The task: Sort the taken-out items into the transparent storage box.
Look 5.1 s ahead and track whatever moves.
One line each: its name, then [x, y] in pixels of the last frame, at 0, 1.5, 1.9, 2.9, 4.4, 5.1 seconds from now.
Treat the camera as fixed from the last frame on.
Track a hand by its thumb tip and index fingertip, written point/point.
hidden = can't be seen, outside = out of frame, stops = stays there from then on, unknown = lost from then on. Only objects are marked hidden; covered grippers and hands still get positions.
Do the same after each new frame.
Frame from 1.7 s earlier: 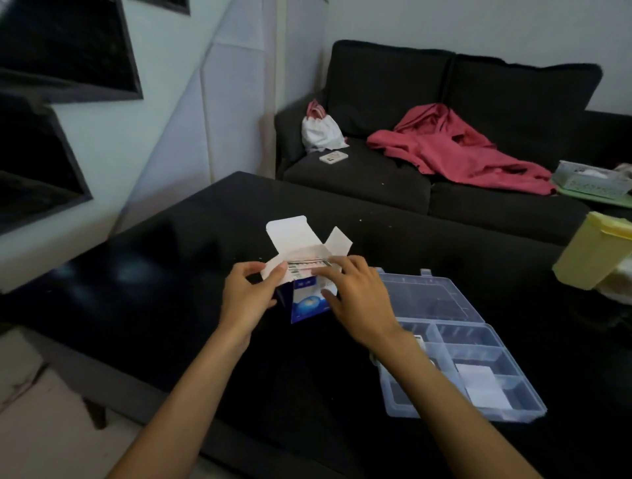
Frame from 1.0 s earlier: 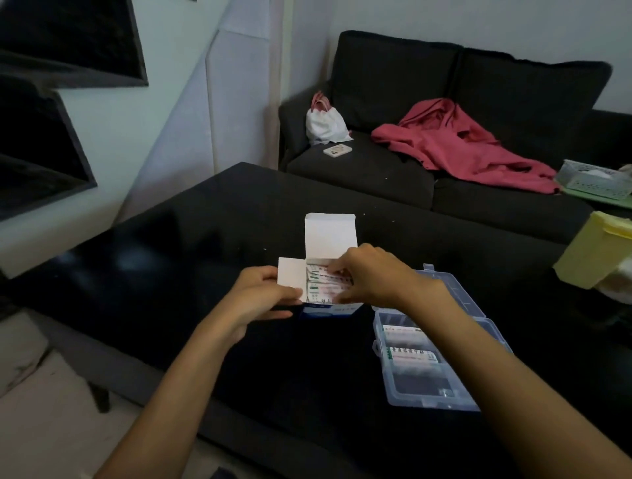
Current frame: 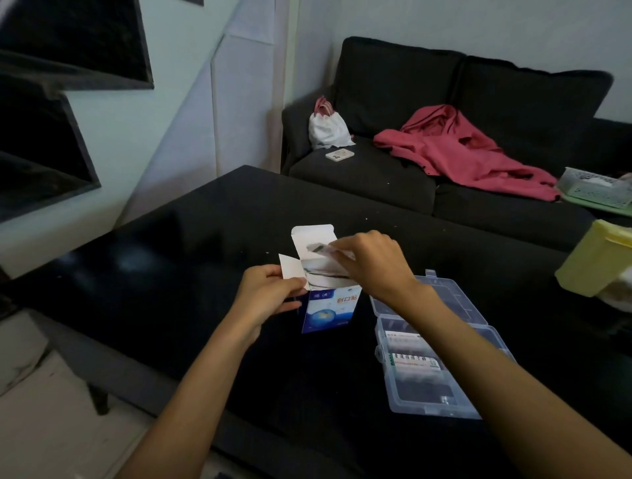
blue and white bandage carton: [328, 294] [345, 288] stops
small bunch of wrapped bandages: hidden [428, 335] [411, 357] [419, 364] stops
stack of wrapped bandages: [332, 253] [376, 306] [376, 303] [375, 300] [396, 307] [395, 308]
left hand: [303, 279]/[300, 272] [370, 296]/[375, 288] [370, 293]/[374, 287] [369, 291]/[372, 283] [397, 304]/[400, 300] [407, 296]/[404, 298]
right hand: [331, 246]/[324, 240] [427, 331]/[419, 327] [415, 353]/[403, 348] [414, 354]/[403, 343] [409, 311]/[403, 313] [407, 314]/[407, 309]

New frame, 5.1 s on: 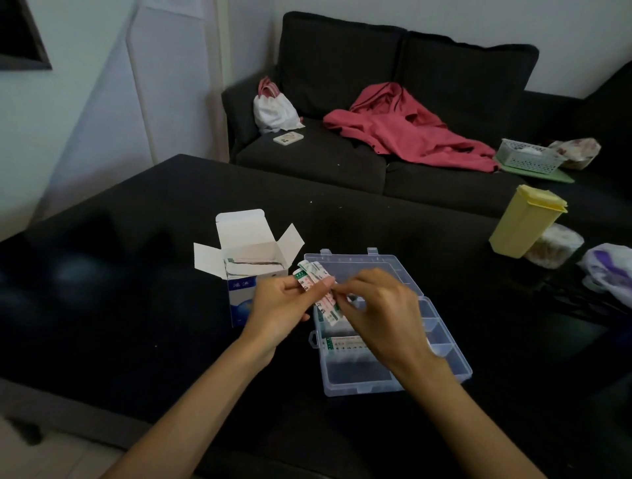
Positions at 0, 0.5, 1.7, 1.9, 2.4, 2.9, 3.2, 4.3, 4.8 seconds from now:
transparent compartment storage box: [380, 319] [380, 319] [380, 319] [380, 319] [380, 319] [380, 319] [380, 319] [380, 319] [373, 330]
stack of wrapped bandages: [320, 291] [321, 287] [347, 300] [346, 300] [343, 314] [341, 318] [340, 323] [340, 328] [336, 319]
left hand: [330, 277]/[328, 279] [322, 277]/[329, 279] [345, 296]/[349, 281] [335, 290]/[342, 278] [328, 303]/[337, 293] [330, 307]/[341, 300] [327, 308]/[335, 304] [330, 314]/[331, 316] [318, 328]/[308, 317]
right hand: [332, 296]/[334, 291] [340, 285]/[336, 281] [356, 291]/[347, 283] [358, 295]/[351, 286] [353, 300]/[349, 299] [351, 303]/[350, 303] [351, 304]/[353, 308] [357, 318]/[367, 307] [370, 341]/[380, 337]

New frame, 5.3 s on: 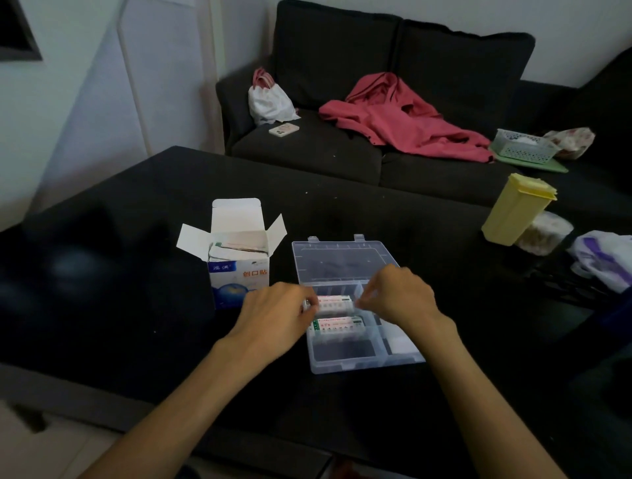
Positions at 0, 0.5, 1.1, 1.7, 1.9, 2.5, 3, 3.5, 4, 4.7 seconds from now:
blue and white bandage carton: [239, 267] [239, 267] [239, 267] [241, 268] [245, 276] [238, 284] [238, 267] stops
bunch of wrapped bandages: hidden hidden hidden [240, 259] [245, 261] [246, 251] [290, 239] [323, 308] [343, 297] [347, 310]
left hand: [321, 301]/[322, 295] [316, 313]/[313, 317] [240, 231]/[243, 232] [211, 258]/[217, 256] [219, 263]/[223, 263] [221, 257]/[222, 268] [191, 220]/[167, 222] [324, 311]/[328, 300] [332, 311]/[336, 284] [336, 319]/[334, 294]
right hand: [355, 298]/[368, 292] [348, 319]/[365, 301] [297, 228]/[294, 222] [249, 273]/[246, 261] [246, 259]/[241, 246] [242, 246]/[246, 243] [292, 242]/[286, 229] [340, 321]/[325, 303] [350, 296]/[347, 289] [359, 312]/[355, 290]

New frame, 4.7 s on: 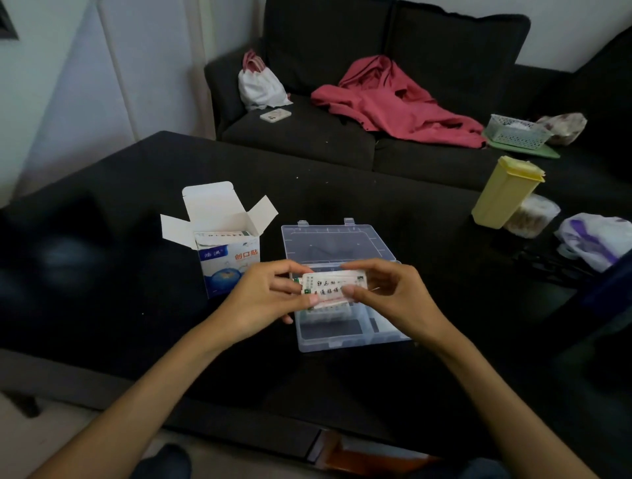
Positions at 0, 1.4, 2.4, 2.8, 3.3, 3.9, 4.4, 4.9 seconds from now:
bunch of wrapped bandages: [334, 287] [328, 295] [286, 266] [291, 267] [309, 273] [297, 273] [280, 261] [287, 265]
single wrapped bandage: hidden [348, 267] [321, 321] [321, 333] [326, 334] [326, 334] hidden hidden
single wrapped bandage: hidden hidden hidden hidden hidden [342, 277] [323, 329] [322, 331]
left hand: [322, 297]/[320, 272] [320, 282]/[318, 269] [270, 255]/[266, 247] [275, 255]/[270, 247] [294, 262]/[292, 253] [290, 262]/[293, 254] [270, 249]/[271, 245] [272, 252]/[274, 249]
right hand: [345, 290]/[341, 268] [343, 279]/[340, 298] [324, 310]/[321, 311] [324, 319]/[333, 311] [355, 238]/[345, 264] [352, 270]/[358, 261] [327, 317]/[327, 316] [320, 324]/[331, 316]

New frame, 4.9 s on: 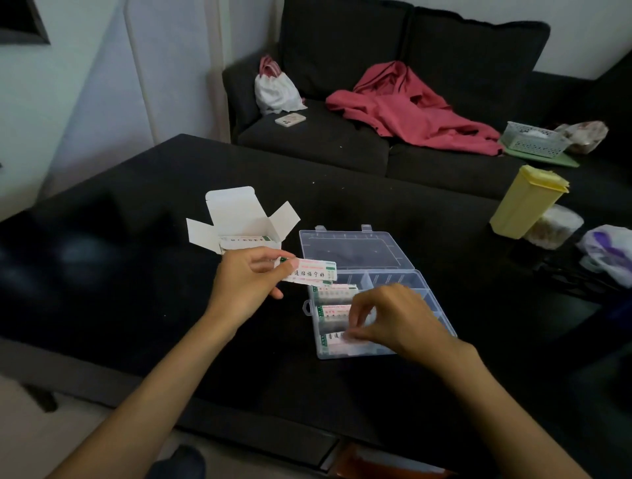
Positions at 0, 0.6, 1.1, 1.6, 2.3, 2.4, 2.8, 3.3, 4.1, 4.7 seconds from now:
blue and white bandage carton: [247, 240] [247, 240] [247, 240] [247, 240] [247, 240] [247, 240] [247, 240] [242, 253] [258, 271] [259, 268]
bunch of wrapped bandages: [309, 272] [345, 320] [345, 339] [349, 344] [346, 334] [347, 335] [348, 334] hidden hidden [343, 336]
left hand: [295, 259]/[297, 255] [339, 313]/[339, 307] [342, 330]/[340, 318] [348, 349]/[338, 325] [349, 338]/[335, 314] [349, 337]/[337, 311] [351, 340]/[337, 305] [223, 235]/[187, 225] [239, 273]/[244, 260] [231, 257]/[226, 237]
right hand: [340, 332]/[351, 324] [358, 311]/[357, 309] [350, 328]/[353, 322] [368, 328]/[371, 323] [370, 322]/[372, 319] [364, 322]/[362, 319] [360, 319]/[360, 318] [275, 271]/[265, 220] [255, 289]/[249, 254] [264, 268]/[251, 256]

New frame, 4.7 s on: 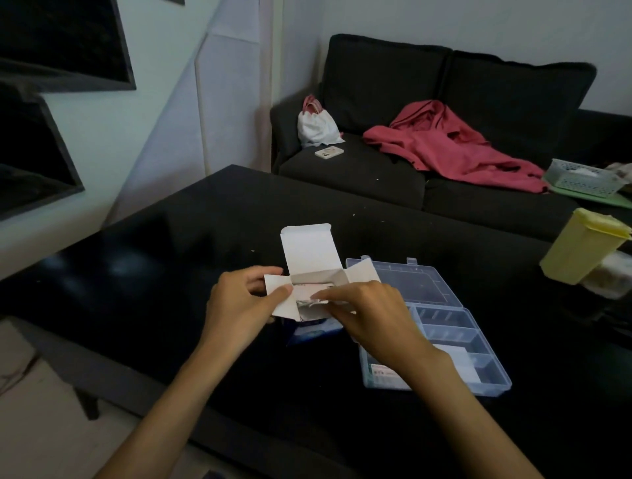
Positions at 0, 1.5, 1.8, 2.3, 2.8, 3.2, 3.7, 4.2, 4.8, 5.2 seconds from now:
pair of wrapped bandages: hidden hidden [416, 317] [414, 341] [412, 372] [412, 376] [402, 374] stops
stack of white-backed wrapped bandages: [318, 300] [415, 348] [475, 321] [464, 330] [460, 328] [458, 327] [441, 301] [398, 315] [406, 321] [406, 323]
left hand: [288, 288]/[284, 268] [407, 346]/[404, 349] [398, 329]/[402, 316] [394, 348]/[399, 329] [401, 364]/[399, 357] [395, 365]/[400, 353] [393, 286]/[408, 327] [400, 317]/[404, 318] [409, 317]/[418, 314] [402, 316]/[411, 303]
right hand: [320, 302]/[307, 288] [427, 365]/[409, 343] [463, 312]/[459, 296] [453, 320]/[453, 308] [449, 319]/[447, 307] [448, 318]/[442, 309] [441, 303]/[430, 295] [417, 339]/[387, 313] [424, 305]/[417, 308] [407, 315]/[401, 308]

